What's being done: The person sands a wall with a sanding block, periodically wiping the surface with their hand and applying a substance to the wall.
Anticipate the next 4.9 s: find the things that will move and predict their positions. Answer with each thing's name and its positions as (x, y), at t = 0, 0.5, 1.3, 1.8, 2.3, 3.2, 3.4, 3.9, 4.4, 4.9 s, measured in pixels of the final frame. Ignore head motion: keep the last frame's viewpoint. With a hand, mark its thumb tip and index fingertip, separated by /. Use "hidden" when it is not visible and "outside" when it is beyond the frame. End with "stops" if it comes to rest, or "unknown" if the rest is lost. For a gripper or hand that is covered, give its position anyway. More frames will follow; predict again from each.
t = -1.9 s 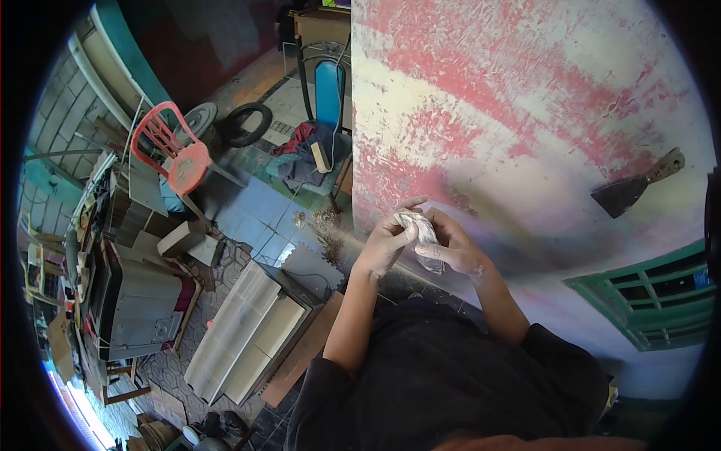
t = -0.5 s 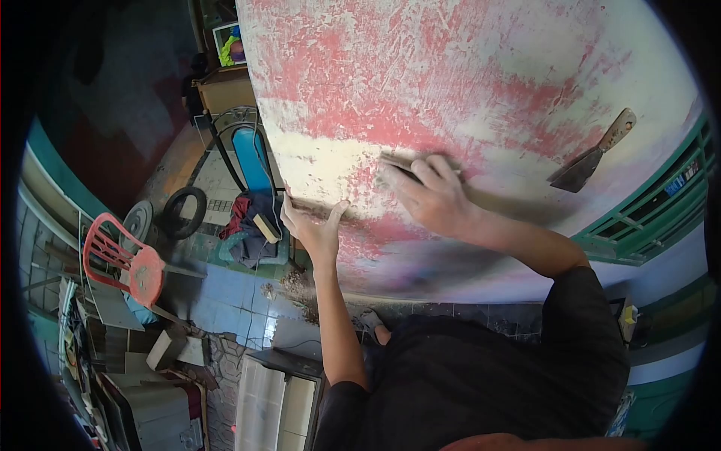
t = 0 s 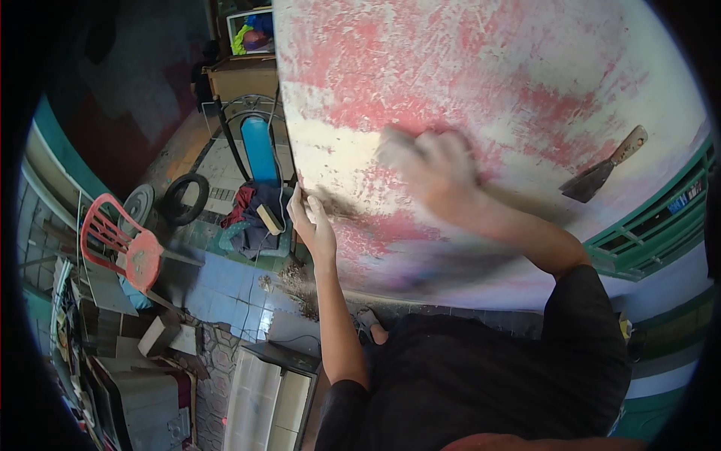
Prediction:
dusty gray folded sandpaper block: (402, 149) (431, 131) (429, 163) (408, 196) (404, 194) (389, 280) (397, 271) (422, 267) (406, 274) (400, 287)
left hand: (313, 198)/(298, 186) (287, 204)/(297, 186) (298, 202)/(300, 185) (297, 201)/(298, 182) (318, 228)/(320, 223) (385, 274)/(374, 274) (396, 262)/(384, 254) (415, 259)/(421, 254) (404, 275)/(382, 259) (401, 275)/(394, 268)
right hand: (404, 167)/(397, 150) (425, 153)/(410, 136) (422, 171)/(413, 162) (408, 195)/(401, 185) (401, 200)/(391, 192) (393, 275)/(377, 265) (402, 290)/(391, 250) (429, 283)/(420, 254) (411, 269)/(402, 252) (409, 270)/(398, 257)

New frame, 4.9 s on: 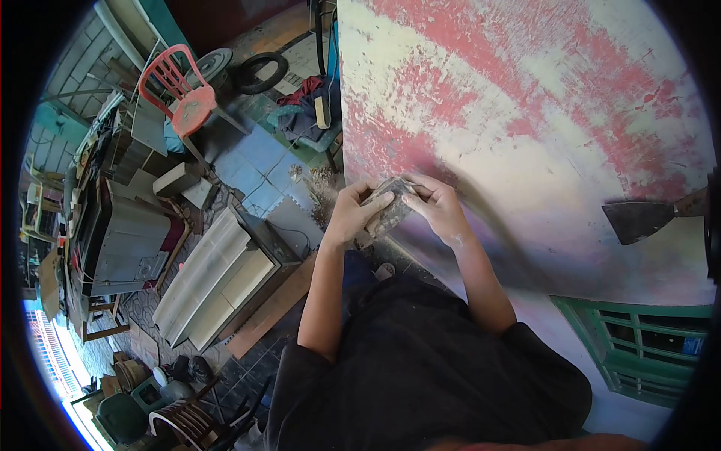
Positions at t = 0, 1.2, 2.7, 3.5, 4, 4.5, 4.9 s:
dusty gray folded sandpaper block: (385, 210) (342, 127) (340, 112) (340, 115) (349, 100) (362, 93) (359, 98)
left hand: (392, 197)/(391, 189) (346, 120)/(345, 121) (346, 115)/(345, 114) (346, 120)/(346, 118) (361, 103)/(358, 103) (372, 100)/(368, 95) (374, 105)/(363, 89)
right hand: (403, 197)/(400, 180) (397, 178)/(397, 159) (389, 163)/(387, 147) (385, 170)/(382, 153) (403, 183)/(401, 165) stops

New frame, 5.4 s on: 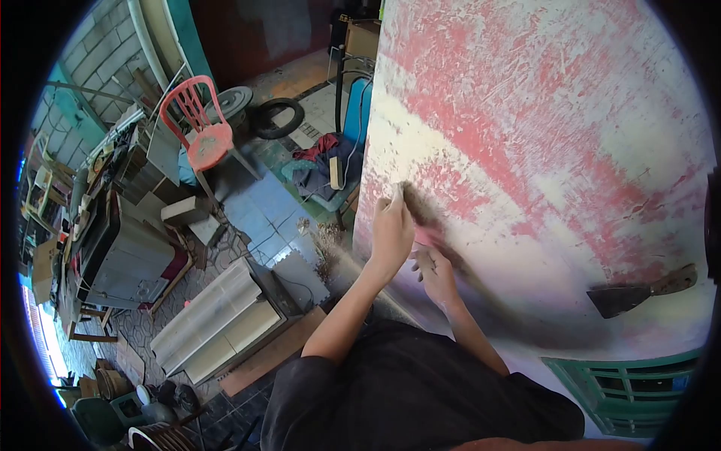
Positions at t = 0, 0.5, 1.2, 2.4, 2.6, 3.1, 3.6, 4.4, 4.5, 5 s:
dusty gray folded sandpaper block: (397, 196) (401, 231) (375, 229) (377, 160) (375, 145) (378, 157) (387, 158) (401, 154) (392, 132) (398, 119)
left hand: (400, 205)/(394, 186) (391, 221)/(402, 204) (368, 214)/(375, 207) (384, 172)/(375, 145) (379, 163)/(370, 132) (381, 169)/(377, 142) (386, 170)/(383, 139) (398, 167)/(397, 134) (392, 150)/(390, 116) (399, 146)/(394, 106)
right hand: (416, 253)/(412, 251) (415, 242)/(416, 217) (381, 230)/(385, 206) (400, 235)/(404, 219) (400, 231)/(404, 215) (400, 237)/(402, 219) (395, 236)/(396, 221) (398, 245)/(399, 227) (397, 249)/(397, 232) (405, 228)/(406, 215)

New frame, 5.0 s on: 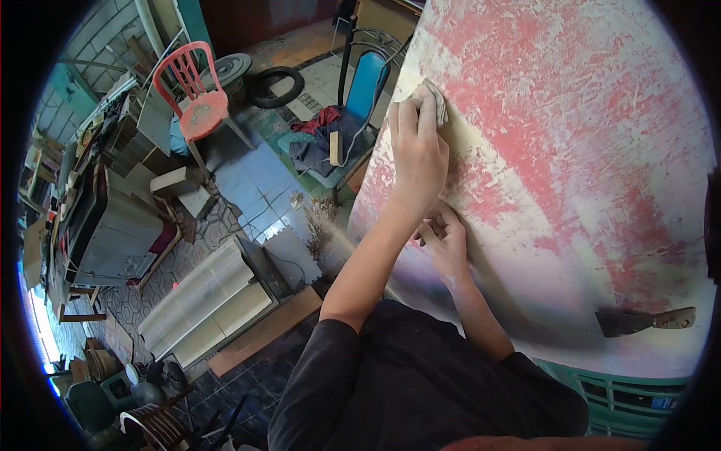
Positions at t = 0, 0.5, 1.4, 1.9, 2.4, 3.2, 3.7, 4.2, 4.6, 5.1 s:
dusty gray folded sandpaper block: (429, 105) (426, 117) (427, 129) (435, 151) (426, 149) (406, 162) (404, 167) (396, 214) (399, 233) (402, 257)
left hand: (425, 135)/(427, 90) (420, 143)/(421, 98) (423, 152)/(429, 115) (432, 163)/(441, 130) (418, 165)/(425, 131) (404, 172)/(409, 146) (401, 174)/(403, 148) (380, 197)/(385, 181) (371, 210)/(381, 205) (381, 249)/(390, 246)
right hand: (418, 222)/(420, 208) (428, 233)/(431, 210) (420, 232)/(421, 211) (456, 220)/(469, 194) (452, 231)/(464, 204) (460, 230)/(469, 205) (439, 236)/(444, 212) (406, 238)/(417, 212) (417, 244)/(424, 221) (417, 257)/(419, 240)

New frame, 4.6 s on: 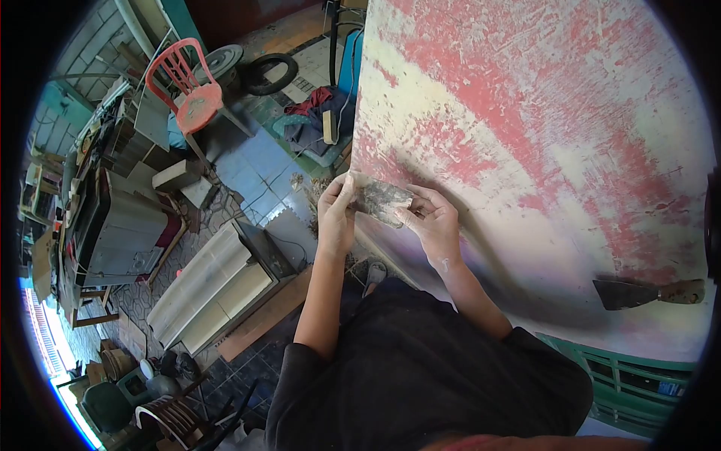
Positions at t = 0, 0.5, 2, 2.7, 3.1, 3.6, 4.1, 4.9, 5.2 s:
dusty gray folded sandpaper block: (380, 200) (386, 224) (459, 139) (465, 105) (466, 103) (462, 105) (445, 104) (457, 133) (433, 114)
left hand: (349, 178)/(360, 173) (365, 218)/(374, 215) (360, 207)/(363, 205) (367, 143)/(349, 127) (382, 139)/(354, 110) (379, 139)/(357, 113) (376, 137)/(358, 112) (362, 143)/(356, 113) (359, 146)/(354, 113)
right hand: (399, 210)/(406, 186) (400, 223)/(401, 206) (436, 150)/(440, 127) (453, 119)/(445, 98) (444, 116)/(447, 96) (450, 115)/(445, 95) (436, 116)/(430, 99) (438, 133)/(434, 116) (428, 122)/(413, 104)

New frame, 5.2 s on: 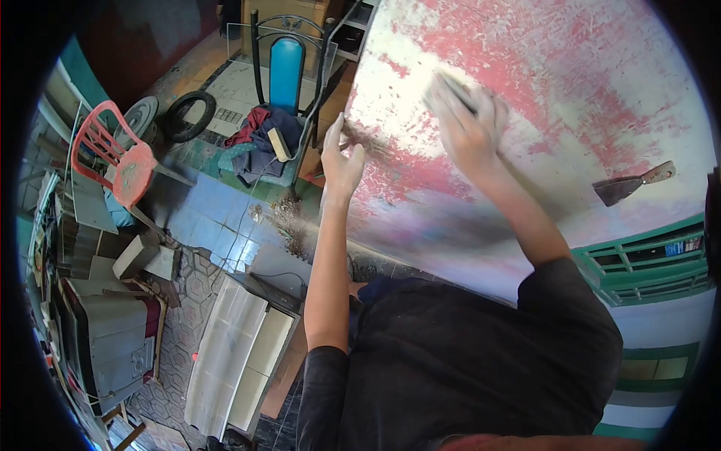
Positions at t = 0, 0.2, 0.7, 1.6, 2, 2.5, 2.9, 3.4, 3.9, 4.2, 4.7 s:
dusty gray folded sandpaper block: (452, 96) (435, 78) (404, 53) (421, 46) (415, 48) (416, 49) (429, 47) (426, 52) (411, 33) (427, 116) (406, 94)
right hand: (446, 104)/(434, 90) (426, 90)/(419, 75) (402, 79)/(395, 65) (419, 65)/(407, 50) (405, 69)/(400, 52) (410, 72)/(405, 58) (421, 65)/(411, 51) (419, 71)/(409, 53) (413, 64)/(403, 42) (420, 126)/(412, 113) (401, 109)/(394, 93)

